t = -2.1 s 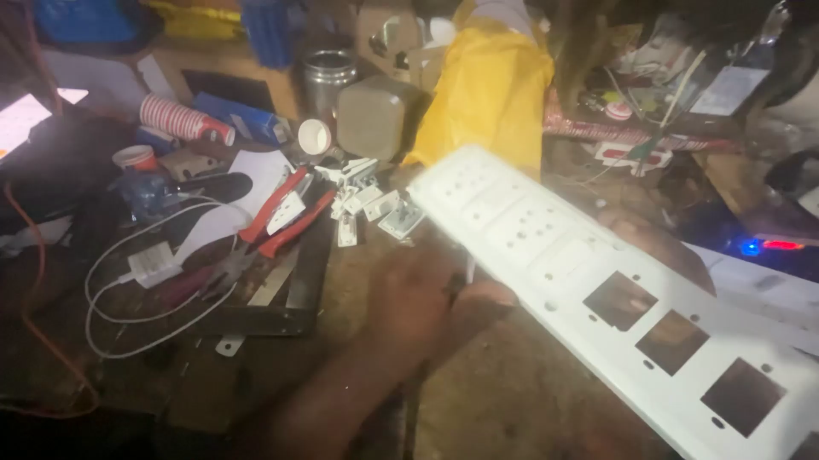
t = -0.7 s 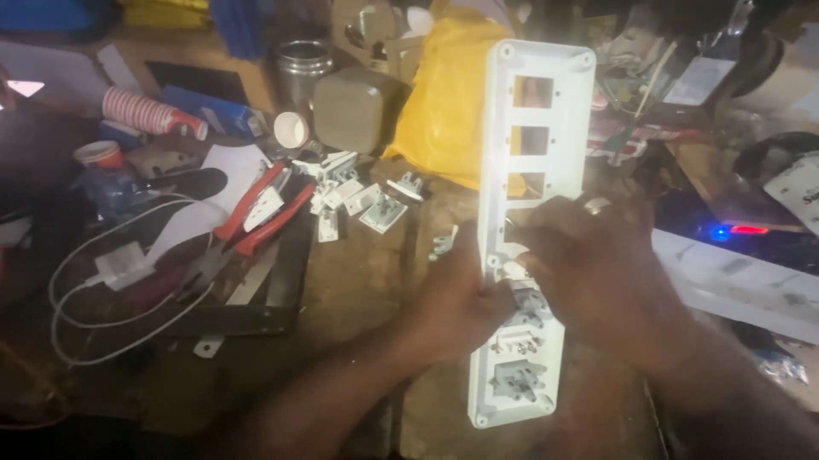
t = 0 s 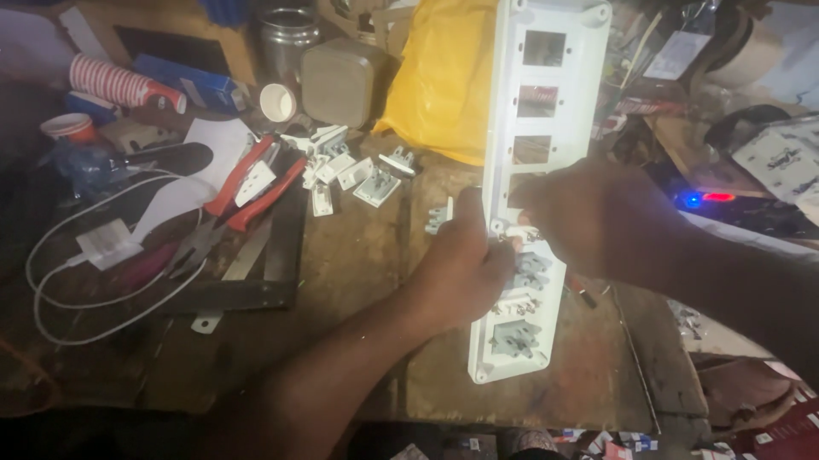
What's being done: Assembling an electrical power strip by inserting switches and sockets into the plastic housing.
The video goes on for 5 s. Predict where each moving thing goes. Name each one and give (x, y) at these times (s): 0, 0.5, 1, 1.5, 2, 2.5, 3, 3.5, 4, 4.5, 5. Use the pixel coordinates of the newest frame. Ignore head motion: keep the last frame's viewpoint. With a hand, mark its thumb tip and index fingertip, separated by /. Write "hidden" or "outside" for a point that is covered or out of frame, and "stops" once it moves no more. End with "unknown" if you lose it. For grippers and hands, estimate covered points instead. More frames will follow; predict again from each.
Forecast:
long white power strip faceplate: (535, 198) (525, 199) (514, 204) (510, 191) (513, 196) (515, 196) (532, 197) (539, 206) (554, 213) (556, 211) (551, 221)
left hand: (511, 243)/(487, 214) (499, 241)/(480, 214) (494, 241)/(477, 213) (492, 230)/(470, 204) (496, 234)/(476, 209) (492, 231)/(475, 206) (506, 238)/(488, 206) (516, 256)/(496, 222) (523, 265)/(503, 240) (527, 275)/(510, 235) (517, 266)/(504, 220)
right hand: (543, 216)/(530, 207) (529, 216)/(524, 228) (528, 217)/(511, 210) (531, 224)/(512, 180) (514, 230)/(509, 193) (506, 224)/(503, 193) (537, 202)/(568, 122) (532, 211)/(536, 165) (540, 220)/(536, 224) (570, 238)/(531, 225) (573, 248)/(567, 226)

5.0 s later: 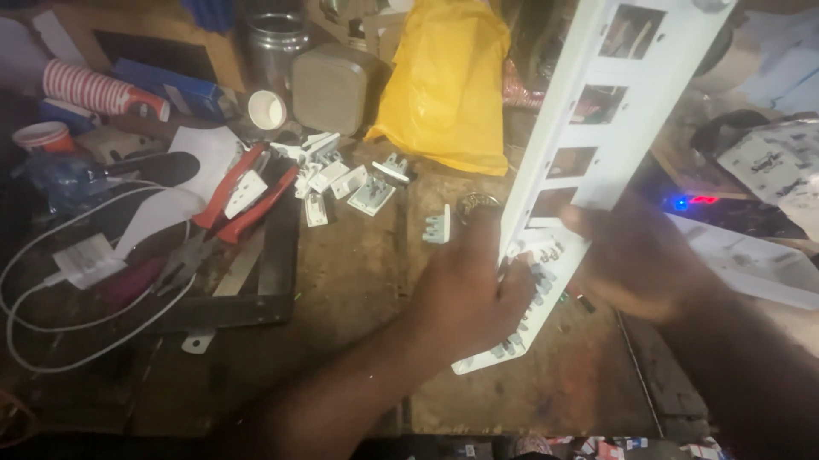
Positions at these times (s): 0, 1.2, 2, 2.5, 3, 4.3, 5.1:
long white power strip faceplate: (550, 220) (545, 218) (545, 224) (549, 231) (405, 197) (492, 203) (499, 202)
white socket module with grey back: (439, 225) (439, 225) (439, 225) (439, 225) (439, 225) (522, 200) (526, 202)
left hand: (520, 265)/(505, 220) (521, 247)/(507, 199) (523, 247)/(523, 207) (518, 246)/(511, 205) (410, 167)/(423, 145) (448, 247)/(488, 246) (471, 241)/(530, 249)
right hand: (572, 246)/(566, 225) (594, 188)/(542, 181) (549, 238)/(533, 217) (525, 265)/(517, 246) (532, 238)/(527, 221) (551, 203)/(542, 188) (560, 200)/(546, 190)

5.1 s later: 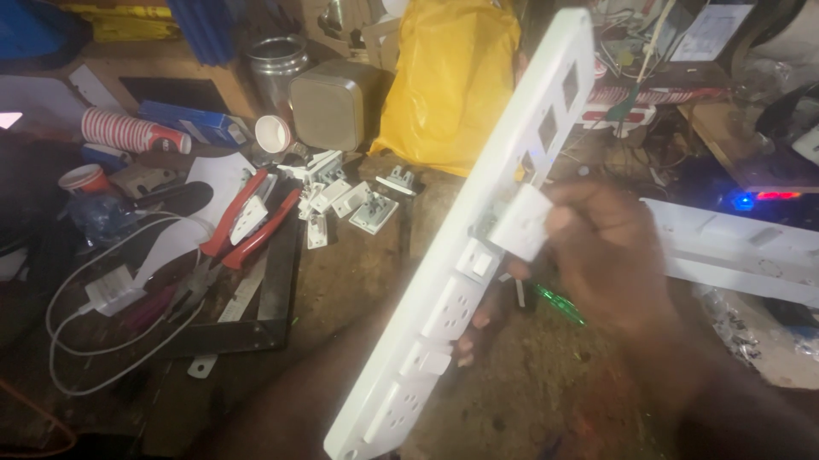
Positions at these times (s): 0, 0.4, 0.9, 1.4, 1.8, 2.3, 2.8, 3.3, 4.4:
long white power strip faceplate: (473, 230) (492, 244) (486, 250) (479, 234) (491, 237) (480, 259) (394, 195) (450, 240) (458, 250)
white socket module with grey back: (518, 222) (533, 240) (522, 247) (503, 219) (499, 219) (486, 239) (383, 167) (449, 216) (461, 227)
left hand: (439, 277)/(515, 280) (479, 266)/(518, 280) (480, 266)/(521, 289) (437, 291)/(512, 282) (459, 242)/(500, 239) (473, 230)/(471, 221) (368, 169)/(367, 166) (422, 202)/(431, 213) (432, 211)/(438, 214)
right hand: (553, 220)/(537, 209) (568, 229)/(554, 226) (545, 274)/(535, 253) (538, 207)/(558, 159) (546, 208)/(533, 196) (534, 202)/(502, 205) (520, 234)/(513, 221) (518, 241)/(521, 241) (506, 226)/(503, 216)

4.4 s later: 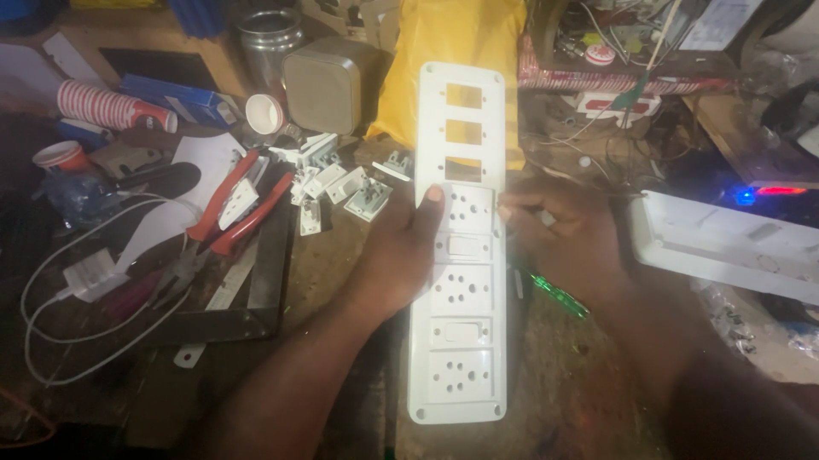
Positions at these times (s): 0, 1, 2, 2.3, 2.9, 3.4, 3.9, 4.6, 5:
long white power strip faceplate: (463, 233) (475, 237) (465, 238) (466, 238) (465, 237) (463, 239) (479, 249) stops
white socket module with grey back: (466, 210) (479, 215) (466, 215) (470, 214) (470, 213) (468, 214) (475, 229) hidden hidden
left hand: (439, 192)/(443, 195) (448, 198)/(444, 189) (433, 190)/(432, 220) (434, 190)/(433, 209) (434, 192)/(431, 211) (424, 190)/(432, 217) (437, 199)/(447, 220) stops
right hand: (513, 209)/(510, 199) (504, 211)/(510, 159) (527, 206)/(531, 209) (515, 199)/(526, 193) (527, 210)/(528, 205) (534, 193)/(522, 188) (484, 216)/(472, 206) (473, 223)/(460, 218) (468, 230)/(452, 221)

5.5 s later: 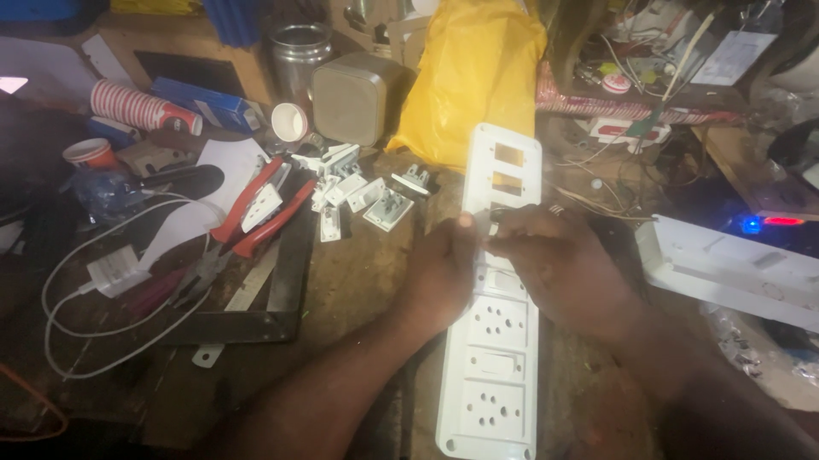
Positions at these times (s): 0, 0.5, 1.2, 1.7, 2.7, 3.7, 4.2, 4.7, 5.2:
long white power strip faceplate: (496, 272) (499, 266) (513, 265) (521, 269) (471, 213) (474, 221) (467, 222) (480, 224) (497, 217)
white socket module with grey back: hidden (505, 245) (515, 239) (516, 246) (492, 171) (493, 183) (488, 186) (502, 192) (515, 187)
left hand: (470, 222)/(473, 250) (466, 219)/(468, 248) (550, 288)/(504, 210) (542, 308)/(511, 234) (432, 212)/(465, 148) (443, 213)/(474, 162) (449, 212)/(470, 170) (451, 220)/(476, 171) (456, 223)/(489, 172)
right hand: (514, 255)/(495, 248) (548, 227)/(536, 205) (560, 210)/(533, 198) (556, 212)/(536, 199) (543, 246)/(545, 242) (531, 242)/(531, 237) (533, 236)/(537, 228) (557, 202)/(552, 192) (533, 212)/(524, 205)

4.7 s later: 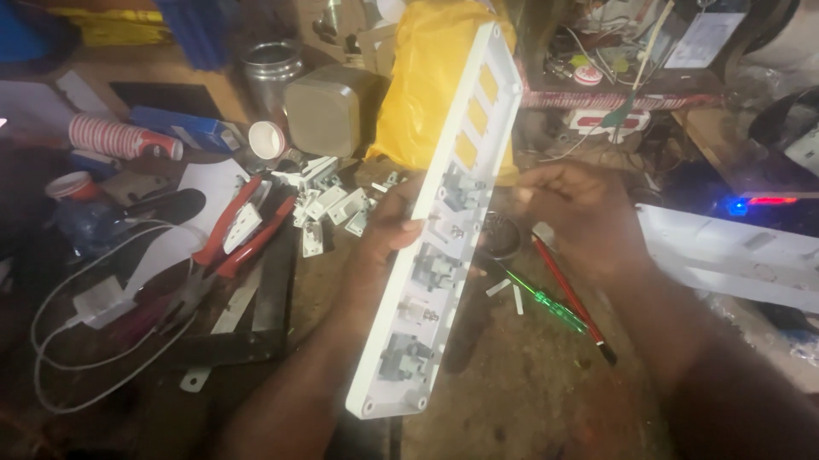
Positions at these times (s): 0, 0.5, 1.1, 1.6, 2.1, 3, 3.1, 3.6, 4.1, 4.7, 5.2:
long white power strip faceplate: (444, 226) (457, 219) (459, 222) (460, 220) (463, 223) (462, 225) (463, 225) (466, 224) (466, 222) (463, 215) (463, 214)
white socket module with grey back: (463, 193) (472, 188) (475, 192) (476, 191) (479, 192) (480, 196) (480, 196) (480, 192) (480, 192) (475, 183) (473, 183)
left hand: (413, 225)/(438, 174) (415, 228)/(449, 175) (419, 233)/(447, 180) (419, 232)/(448, 178) (421, 236)/(452, 180) (423, 236)/(461, 176) (424, 237)/(459, 179) (420, 240)/(451, 179) (422, 236)/(455, 182) (405, 233)/(451, 171) (404, 237)/(448, 174)
right hand: (524, 198)/(519, 188) (499, 210)/(490, 204) (498, 215)/(490, 210) (497, 215)/(493, 207) (503, 211)/(496, 204) (508, 214)/(498, 210) (507, 215)/(497, 210) (513, 209)/(513, 204) (511, 212)/(510, 204) (511, 216)/(505, 199) (515, 217)/(510, 201)

